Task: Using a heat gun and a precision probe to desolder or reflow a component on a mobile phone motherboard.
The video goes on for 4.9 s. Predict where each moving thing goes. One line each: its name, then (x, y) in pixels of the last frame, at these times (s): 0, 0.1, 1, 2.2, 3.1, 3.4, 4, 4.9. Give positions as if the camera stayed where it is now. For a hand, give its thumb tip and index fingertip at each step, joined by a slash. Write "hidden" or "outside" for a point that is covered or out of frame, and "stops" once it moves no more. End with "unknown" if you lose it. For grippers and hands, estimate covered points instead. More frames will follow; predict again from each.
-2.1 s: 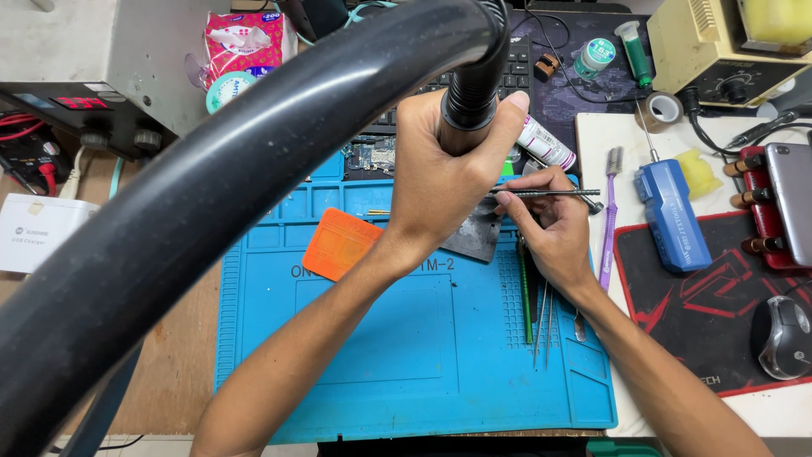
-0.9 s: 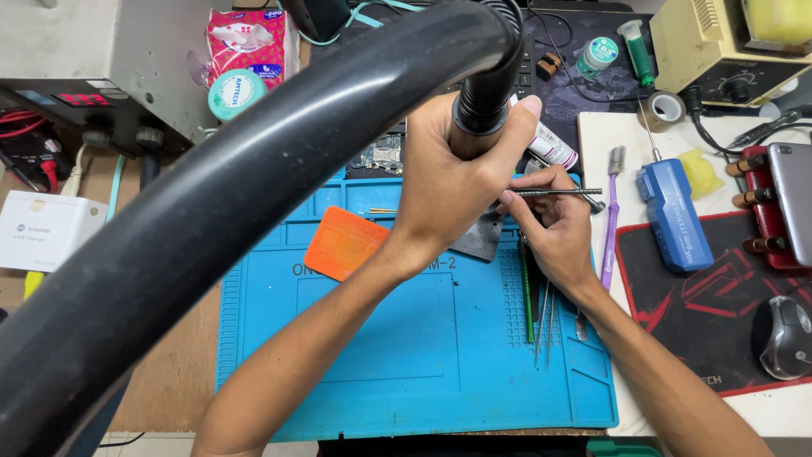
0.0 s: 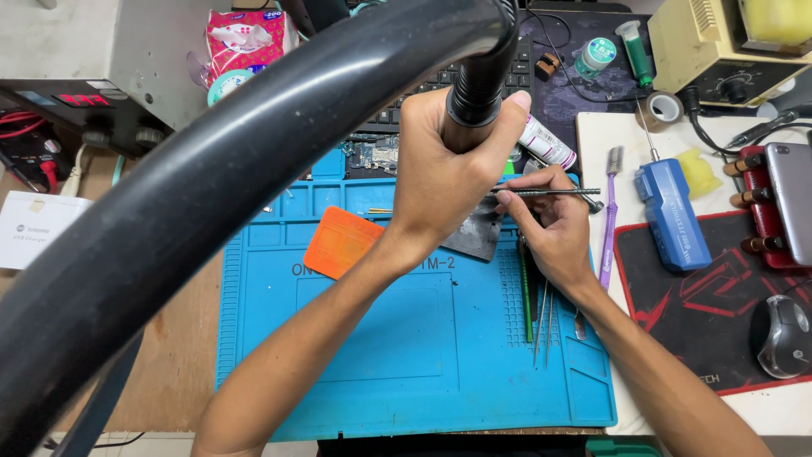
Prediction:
black hot air gun with hose: (471, 117) (474, 119) (460, 109) (411, 147) (437, 124) (439, 124) (402, 100) (396, 93)
thin metal precision probe: (533, 192) (533, 191) (532, 191) (526, 195) (522, 198) (524, 199) (519, 202) (509, 201)
left hand: (524, 100)/(457, 156) (525, 102)/(461, 158) (520, 91)/(462, 148) (484, 121)/(436, 174) (509, 108)/(450, 159) (506, 106)/(443, 157) (475, 81)/(422, 140) (472, 80)/(420, 144)
right hand: (502, 196)/(509, 188) (502, 196)/(510, 187) (503, 195)/(509, 188) (499, 198)/(502, 189) (496, 205)/(500, 195) (497, 205)/(501, 195) (491, 208)/(497, 196) (482, 209)/(487, 198)

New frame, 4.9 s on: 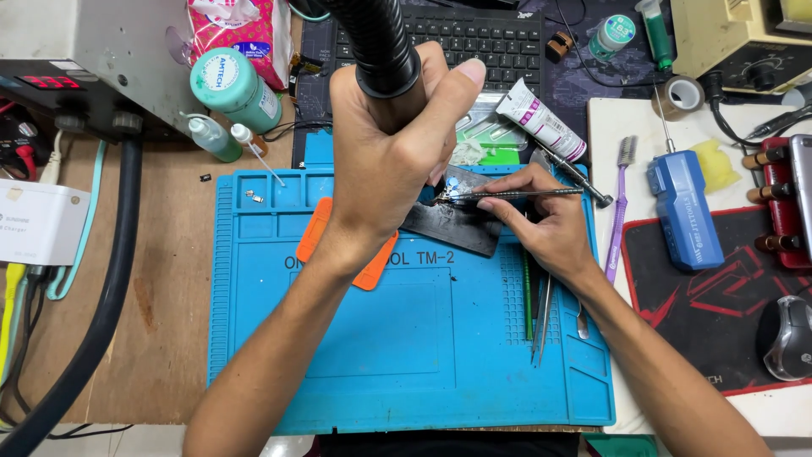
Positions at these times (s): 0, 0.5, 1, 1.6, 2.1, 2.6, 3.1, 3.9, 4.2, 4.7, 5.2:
black hot air gun with hose: (390, 81) (390, 80) (394, 82) (394, 81) (396, 82) (394, 81) (397, 81) (395, 80) (396, 81) (408, 87) (406, 85)

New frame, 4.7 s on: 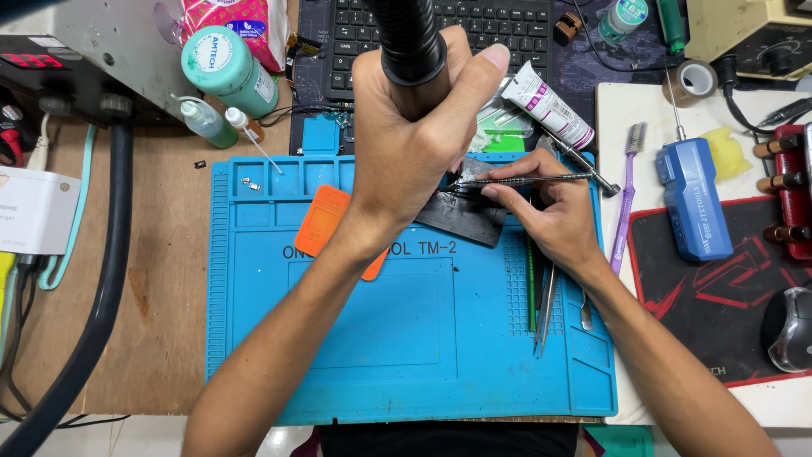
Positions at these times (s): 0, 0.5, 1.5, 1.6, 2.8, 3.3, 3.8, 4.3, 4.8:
black hot air gun with hose: (415, 66) (413, 64) (416, 66) (418, 67) (427, 76) (438, 83) (440, 83) (441, 89) (445, 91)
left hand: (500, 50)/(435, 121) (498, 52)/(434, 121) (499, 54)/(441, 125) (500, 53)/(440, 123) (507, 59)/(439, 125) (512, 65)/(440, 127) (514, 68)/(441, 127) (515, 69)/(446, 129) (518, 72)/(449, 131)

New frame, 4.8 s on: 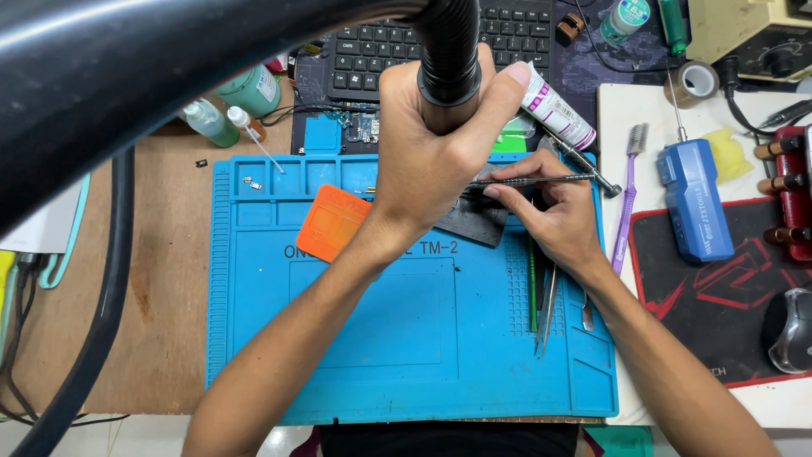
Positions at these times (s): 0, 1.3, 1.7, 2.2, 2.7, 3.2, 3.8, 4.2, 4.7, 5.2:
black hot air gun with hose: (449, 90) (447, 90) (441, 82) (435, 79) (435, 80) (437, 80) (438, 81) (443, 83) (455, 91) (455, 91)

